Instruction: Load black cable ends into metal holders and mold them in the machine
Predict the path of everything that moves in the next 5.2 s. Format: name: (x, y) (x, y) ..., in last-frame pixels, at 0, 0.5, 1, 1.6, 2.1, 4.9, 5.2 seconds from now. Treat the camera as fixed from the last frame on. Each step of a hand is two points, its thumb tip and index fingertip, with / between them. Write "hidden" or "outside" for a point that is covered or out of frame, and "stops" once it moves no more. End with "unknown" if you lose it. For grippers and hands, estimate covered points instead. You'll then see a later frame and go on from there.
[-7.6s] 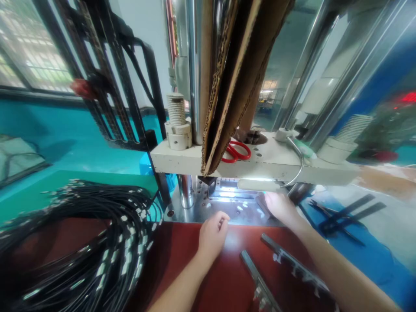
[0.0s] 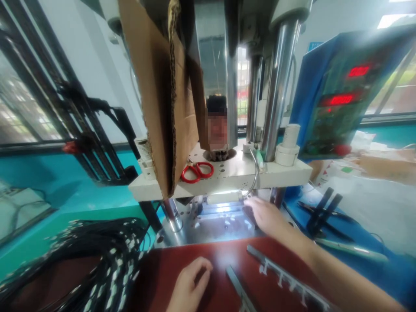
long pale green utility knife: (351, 250) (351, 250) (351, 250) (338, 245) (269, 226) (358, 255) (334, 238)

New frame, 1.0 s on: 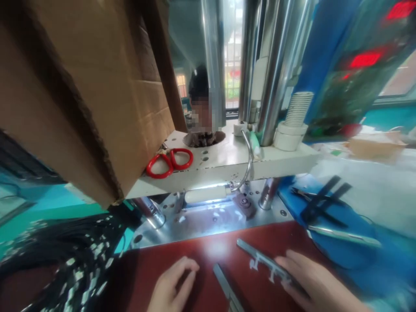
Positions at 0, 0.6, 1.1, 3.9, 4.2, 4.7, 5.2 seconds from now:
long pale green utility knife: (343, 236) (332, 231) (263, 221) (351, 241) (328, 224) (326, 218) (334, 230)
right hand: (288, 282)/(274, 266) (345, 235)/(335, 232) (263, 219)/(255, 204) (354, 247)/(349, 246) (328, 227)/(326, 229) (324, 221)/(319, 217) (291, 164)/(285, 159)

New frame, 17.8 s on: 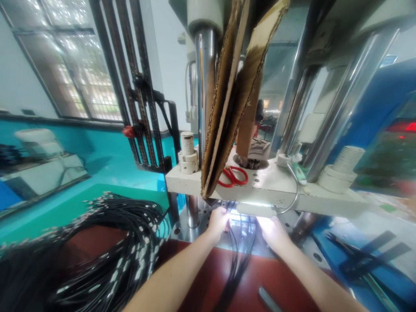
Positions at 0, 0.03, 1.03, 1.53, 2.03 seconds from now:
left hand: (233, 215)/(231, 216) (233, 214)/(231, 215) (253, 221)/(250, 217) unknown

